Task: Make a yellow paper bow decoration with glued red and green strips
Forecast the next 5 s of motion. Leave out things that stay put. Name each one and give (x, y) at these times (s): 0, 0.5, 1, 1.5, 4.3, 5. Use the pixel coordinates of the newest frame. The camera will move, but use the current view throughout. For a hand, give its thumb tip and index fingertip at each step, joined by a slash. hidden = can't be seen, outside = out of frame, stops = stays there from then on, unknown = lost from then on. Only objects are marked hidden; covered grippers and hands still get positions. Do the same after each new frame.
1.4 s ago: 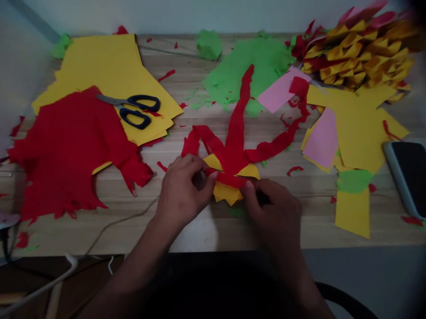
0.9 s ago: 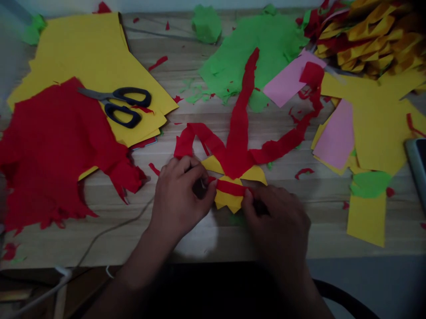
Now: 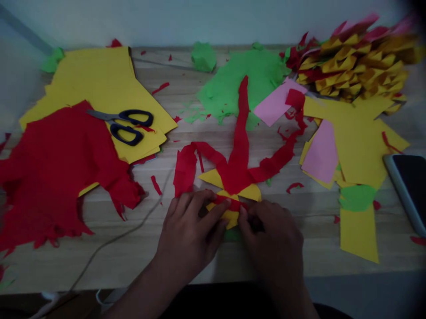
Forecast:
short red paper strip: (232, 205) (225, 199) (230, 205) (228, 206) (232, 207) (232, 207)
dark-handled scissors: (114, 119) (114, 119) (114, 119) (114, 119) (352, 150) outside
leaf-shaped green paper piece: (204, 57) (204, 57) (204, 57) (204, 57) (201, 58) (168, 247)
left hand: (220, 221)/(229, 205) (218, 218)/(223, 206) (210, 216)/(203, 217) (175, 217)/(173, 217) (192, 25)/(193, 26) (129, 306)/(123, 280)
right hand: (247, 212)/(250, 226) (239, 214)/(231, 209) (266, 216)/(256, 220) (264, 225)/(253, 220) (334, 202)/(311, 170) outside

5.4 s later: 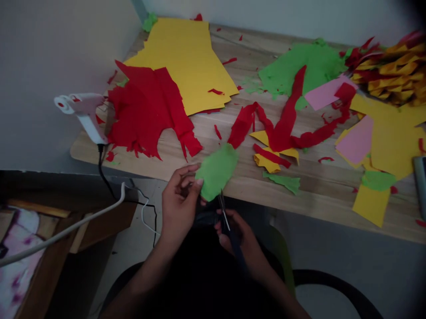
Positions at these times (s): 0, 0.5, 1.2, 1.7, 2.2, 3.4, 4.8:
dark-handled scissors: (225, 217) (235, 217) (232, 213) (231, 214) (231, 215) (232, 225) (225, 213)
leaf-shaped green paper piece: (217, 172) (221, 175) (217, 167) (218, 166) (219, 166) (218, 168) (228, 170)
left hand: (205, 181)/(200, 170) (219, 189)/(220, 186) (224, 191)/(220, 176) (227, 194)/(219, 175) (222, 189)/(221, 177) (212, 182)/(219, 177) (203, 172)/(215, 172)
right hand: (215, 238)/(218, 215) (223, 234)/(224, 214) (222, 232)/(223, 214) (221, 234)/(222, 216) (221, 234)/(220, 219) (229, 251)/(225, 230) (221, 236)/(214, 220)

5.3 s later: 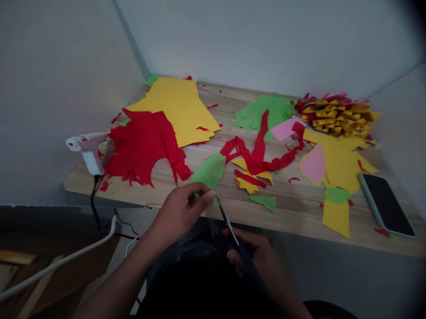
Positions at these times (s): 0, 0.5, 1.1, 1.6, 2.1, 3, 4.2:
dark-handled scissors: (230, 227) (250, 217) (239, 211) (236, 212) (271, 209) (299, 157) (299, 157)
tiny green paper square: hidden (223, 182) (235, 189) (233, 189) (224, 188) (207, 221) hidden
left hand: (212, 193)/(208, 202) (221, 185)/(220, 191) (236, 196)/(235, 210) (233, 197)/(231, 208) (222, 193)/(218, 198) (201, 229)/(197, 237) (208, 199)/(206, 206)
right hand: (223, 255)/(218, 236) (258, 255)/(233, 225) (225, 235)/(227, 211) (224, 233)/(225, 209) (262, 235)/(249, 213) (245, 190)/(241, 189) (250, 178)/(252, 181)

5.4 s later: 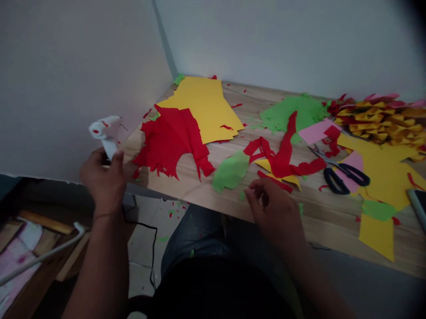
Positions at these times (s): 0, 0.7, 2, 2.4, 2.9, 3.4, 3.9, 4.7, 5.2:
white hot glue gun: (108, 133) (332, 184) hidden (312, 195) (311, 198) (309, 198) (339, 204) (130, 159) (114, 144)
left hand: (125, 153)/(116, 153) (263, 190)/(267, 186) (264, 184)/(265, 181) (264, 184)/(266, 182) (264, 183)/(266, 181) (264, 183)/(266, 181) (265, 181)/(267, 174) (144, 181)/(133, 178) (119, 153)/(116, 158)
right hand: (245, 191)/(246, 191) (294, 201)/(289, 201) unknown

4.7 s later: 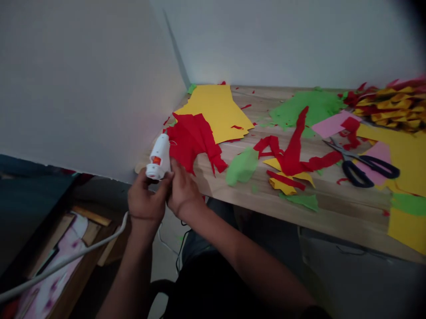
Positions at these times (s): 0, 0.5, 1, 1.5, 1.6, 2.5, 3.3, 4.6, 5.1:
short red paper strip: (286, 181) (286, 181) (286, 181) (286, 181) (286, 181) (286, 181) (280, 175) (286, 177) (285, 177)
tiny green paper square: (254, 189) (254, 189) (254, 189) (259, 193) (260, 194) (271, 203) (285, 177) (293, 176) (286, 176)
white hot glue gun: (159, 158) (144, 148) (147, 151) stops
left hand: (170, 174)/(162, 173) (148, 155)/(146, 159) (174, 179)/(180, 180) (252, 223)/(254, 226) (251, 223)/(255, 223) (269, 205)/(276, 206) (284, 183)/(282, 168) (283, 182)/(285, 175) (281, 180)/(283, 177)
right hand: (165, 179)/(166, 158) (195, 244)/(186, 232) (263, 191)/(260, 190) (257, 211)/(255, 203) (259, 210)/(256, 211) (274, 206)/(275, 203) (289, 171)/(288, 175) (297, 172)/(294, 169) (291, 176)/(288, 180)

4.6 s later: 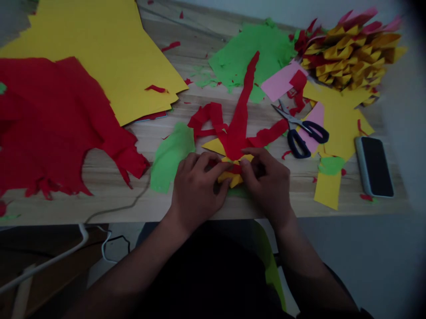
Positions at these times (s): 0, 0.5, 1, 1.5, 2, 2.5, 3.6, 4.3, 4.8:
short red paper strip: (232, 167) (231, 168) (226, 172) (228, 176) (226, 169) (228, 175) (226, 170) (225, 183) (224, 171)
left hand: (229, 177)/(231, 165) (226, 176)/(229, 168) (226, 177)/(223, 168) (197, 166)/(200, 157) (217, 175)/(211, 161) (219, 182)/(214, 169) (217, 176)/(211, 161) (202, 196)/(212, 187) (186, 261)/(189, 255)
right hand: (244, 162)/(241, 156) (238, 169)/(235, 171) (236, 169)/(235, 176) (260, 176)/(249, 166) (239, 178)/(236, 171) (243, 176)/(239, 165) (238, 173)/(242, 162) (229, 181)/(230, 167) (222, 180)/(228, 165)

